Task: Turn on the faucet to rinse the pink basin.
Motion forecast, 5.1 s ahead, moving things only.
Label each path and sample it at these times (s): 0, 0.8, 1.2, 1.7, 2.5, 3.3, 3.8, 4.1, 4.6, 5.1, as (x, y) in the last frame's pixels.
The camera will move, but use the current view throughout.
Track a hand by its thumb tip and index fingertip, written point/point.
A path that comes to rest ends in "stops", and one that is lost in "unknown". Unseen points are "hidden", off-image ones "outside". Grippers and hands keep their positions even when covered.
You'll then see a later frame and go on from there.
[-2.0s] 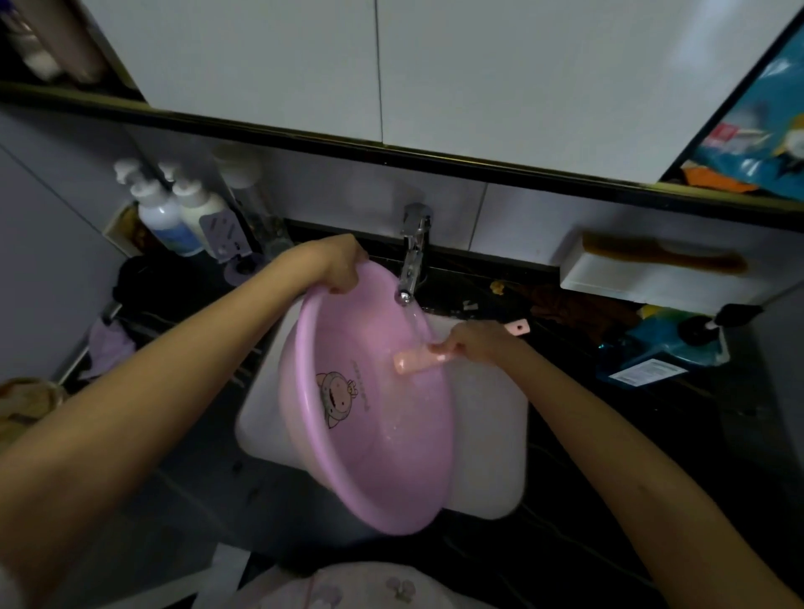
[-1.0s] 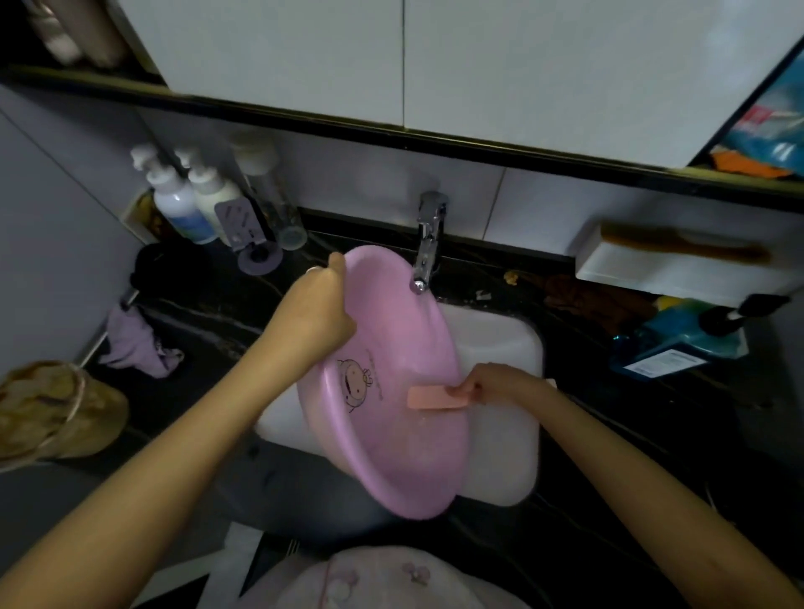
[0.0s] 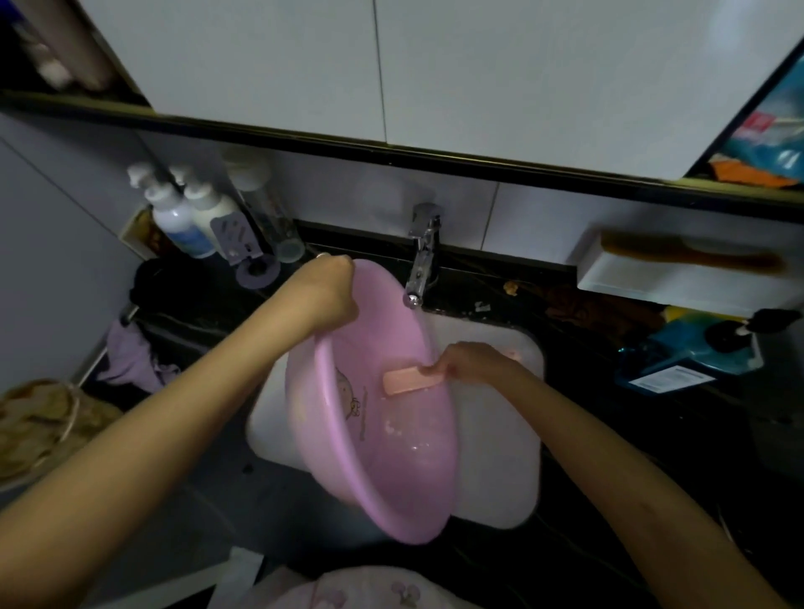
pink plastic basin: (374, 399) (361, 397) (360, 397) (358, 394) (377, 400) (377, 403) (376, 397) (375, 399) (389, 418) (443, 418)
pink scrub brush: (436, 374) (407, 319) (429, 381) (442, 394) (449, 372) (424, 328) (447, 457) (447, 372) (485, 437) (601, 365)
left hand: (338, 300)/(343, 277) (331, 280)/(355, 279) (331, 276)/(356, 276) (327, 276)/(341, 262) (347, 285)/(373, 281) (342, 283)/(373, 280) (345, 284)/(372, 279) (331, 283)/(361, 283) (310, 352)/(326, 341) (353, 394)/(380, 366)
right hand: (417, 370)/(438, 381) (399, 311)/(417, 325) (411, 378)/(436, 380) (431, 389)/(454, 399) (432, 369)/(450, 377) (430, 335)/(429, 335) (459, 461)/(437, 452) (431, 361)/(447, 376) (458, 416)/(496, 450) (567, 389)/(572, 376)

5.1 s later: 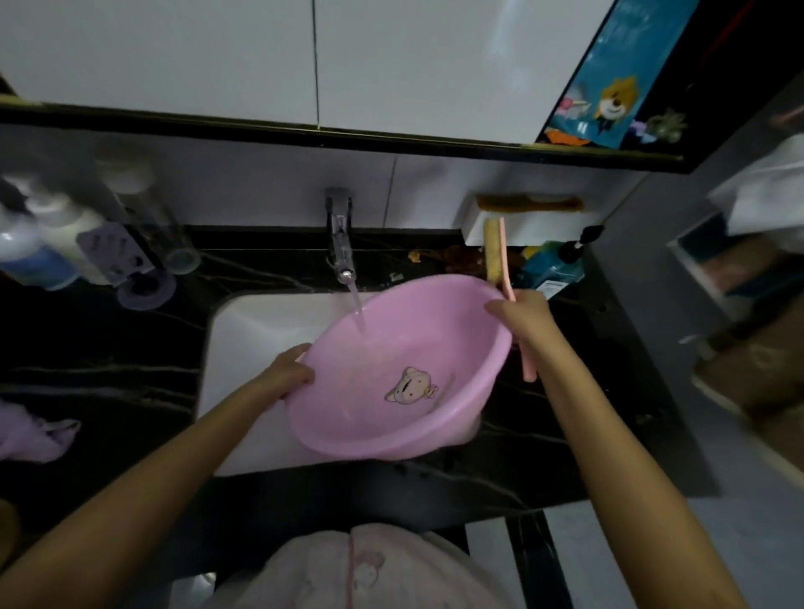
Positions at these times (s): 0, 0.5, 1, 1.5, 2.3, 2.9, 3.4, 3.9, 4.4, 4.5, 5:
pink plastic basin: (401, 369) (434, 367) (431, 367) (428, 358) (428, 355) (426, 361) (385, 366) (325, 364) (374, 360) (398, 354) (430, 342)
pink scrub brush: (507, 286) (506, 255) (489, 258) (489, 263) (497, 283) (517, 312) (494, 346) (425, 356) (502, 336) (524, 331) (526, 320)
left hand: (311, 377)/(323, 349) (379, 387)/(373, 344) (389, 387)/(398, 353) (396, 377)/(396, 336) (406, 386)/(411, 354) (348, 405)/(356, 372) (290, 356)/(281, 344) (246, 330)/(242, 319) (282, 331)/(276, 325) (306, 330)/(297, 326) (354, 311)/(348, 302)
right hand: (491, 310)/(489, 302) (482, 278)/(484, 270) (476, 281)/(468, 260) (474, 291)/(470, 267) (482, 305)/(484, 276) (502, 330)/(509, 296) (488, 357)/(494, 333) (422, 363)/(429, 366) (478, 334)/(479, 333) (500, 327)/(500, 326) (510, 315)/(521, 333)

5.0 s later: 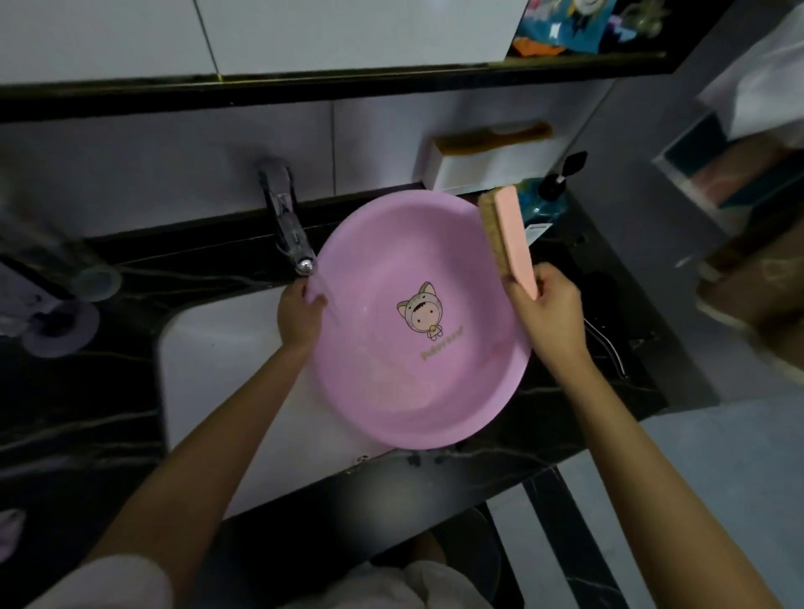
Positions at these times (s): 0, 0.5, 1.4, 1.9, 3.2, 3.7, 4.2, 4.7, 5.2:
pink plastic basin: (418, 319) (412, 318) (411, 324) (416, 304) (405, 307) (409, 307) (413, 309) (422, 338) (352, 380)
pink scrub brush: (524, 279) (518, 284) (526, 310) (545, 304) (496, 314) (505, 324) (510, 322) (551, 298) (470, 314)
left hand: (324, 299)/(315, 289) (365, 331)/(363, 298) (370, 413)/(376, 387) (325, 349)/(312, 336) (419, 351)/(396, 323) (421, 353)/(400, 324) (428, 368)/(408, 334) (331, 368)/(315, 357) (226, 406)/(224, 393)
right hand: (505, 276)/(521, 295) (492, 283)/(499, 312) (503, 309)/(507, 336) (527, 293)/(520, 307) (463, 293)/(476, 318) (472, 302)/(477, 320) (480, 298)/(488, 323) (529, 289)/(527, 322) (462, 313)/(467, 342)

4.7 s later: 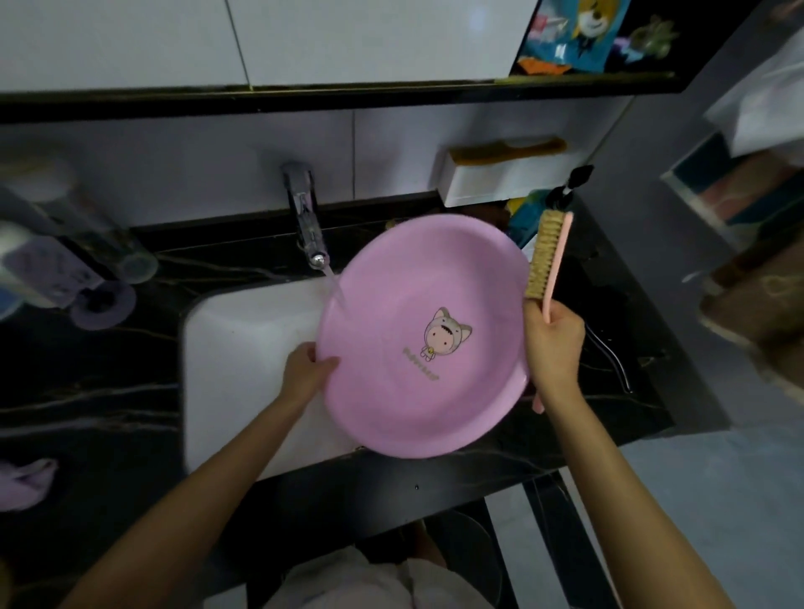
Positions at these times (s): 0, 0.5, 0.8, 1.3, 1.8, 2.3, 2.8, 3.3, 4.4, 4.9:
pink plastic basin: (423, 335) (354, 369) (310, 378) (290, 369) (290, 360) (288, 364) (289, 360) (285, 367) (286, 367) (292, 369)
pink scrub brush: (546, 301) (471, 315) (419, 319) (350, 338) (343, 318) (348, 329) (351, 440) (338, 306) (390, 419) (389, 303)
left hand: (337, 360)/(324, 349) (237, 382)/(237, 371) (188, 398)/(182, 381) (199, 391)/(178, 375) (200, 386)/(184, 365) (184, 392)/(180, 360) (186, 392)/(181, 360) (177, 400)/(167, 363) (180, 402)/(164, 370) (195, 409)/(175, 376)
right hand: (525, 293)/(522, 323) (463, 314)/(467, 342) (426, 322)/(430, 331) (349, 349)/(318, 329) (346, 328)/(311, 325) (345, 336)/(321, 319) (329, 443)/(347, 464) (334, 312)/(316, 308) (387, 419)/(366, 419) (370, 319)/(385, 315)

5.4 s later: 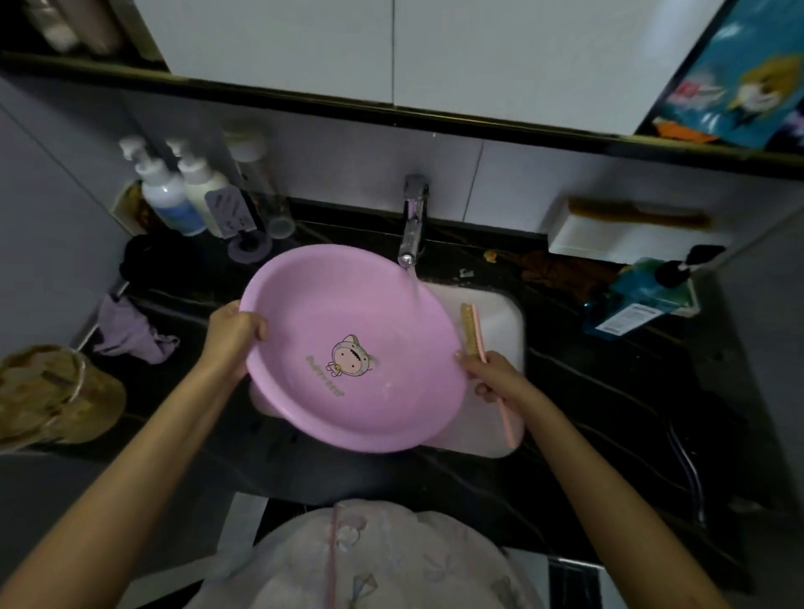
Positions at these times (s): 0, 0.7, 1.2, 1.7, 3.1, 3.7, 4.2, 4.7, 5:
pink plastic basin: (353, 348) (441, 363) (443, 350) (434, 344) (480, 342) (459, 347) (461, 347) (480, 356) (477, 349)
pink scrub brush: (484, 362) (572, 338) (551, 318) (534, 318) (577, 333) (554, 378) (548, 387) (566, 406) (602, 376)
left hand: (261, 337)/(266, 317) (360, 359)/(353, 320) (416, 368)/(435, 345) (423, 399)/(433, 364) (415, 336)/(418, 312) (442, 390)/(460, 361) (426, 430)/(450, 415) (403, 379)/(410, 368) (393, 336)/(403, 313)
right hand: (453, 352)/(463, 364) (535, 331)/(538, 315) (518, 317)/(516, 305) (506, 316)/(507, 292) (550, 304)/(542, 310) (527, 352)/(516, 367) (518, 365)/(511, 374) (533, 372)/(534, 392) (575, 344)/(578, 337)

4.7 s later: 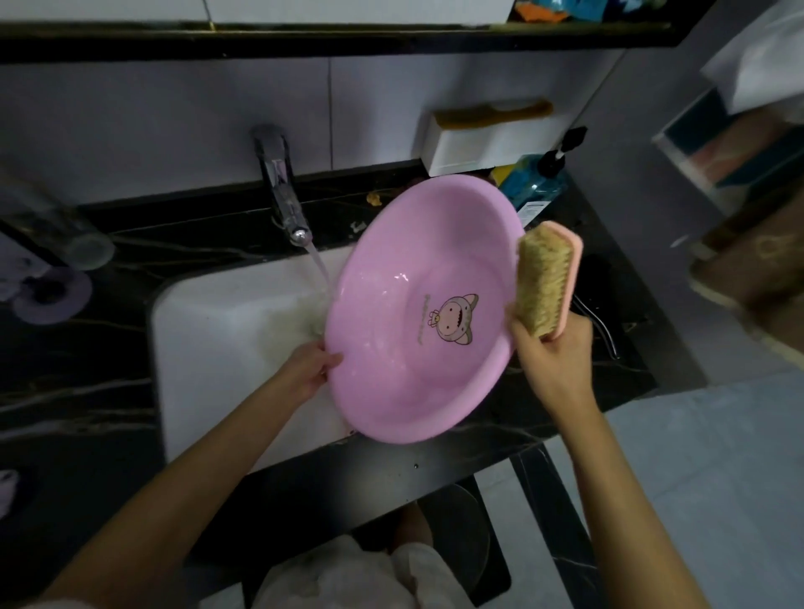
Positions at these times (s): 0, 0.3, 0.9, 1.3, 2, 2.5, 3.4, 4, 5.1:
pink plastic basin: (425, 309) (416, 302) (400, 315) (404, 315) (402, 317) (395, 324) (244, 337) (329, 332) (405, 261)
pink scrub brush: (549, 326) (554, 283) (522, 312) (518, 313) (511, 317) (525, 305) (379, 290) (456, 253) (351, 162)
left hand: (346, 364)/(346, 348) (315, 325)/(312, 295) (433, 299)/(441, 265) (379, 366)/(360, 336) (395, 405)/(389, 383) (295, 357)/(282, 346) (150, 402)/(116, 379) (228, 385)/(214, 396) (370, 328)/(388, 317)
right hand: (507, 308)/(511, 326) (520, 262)/(521, 254) (488, 293)/(486, 305) (487, 293)/(484, 310) (486, 300)/(480, 320) (499, 289)/(496, 310) (357, 280)/(351, 302) (423, 253)/(425, 254) (337, 154)/(358, 181)

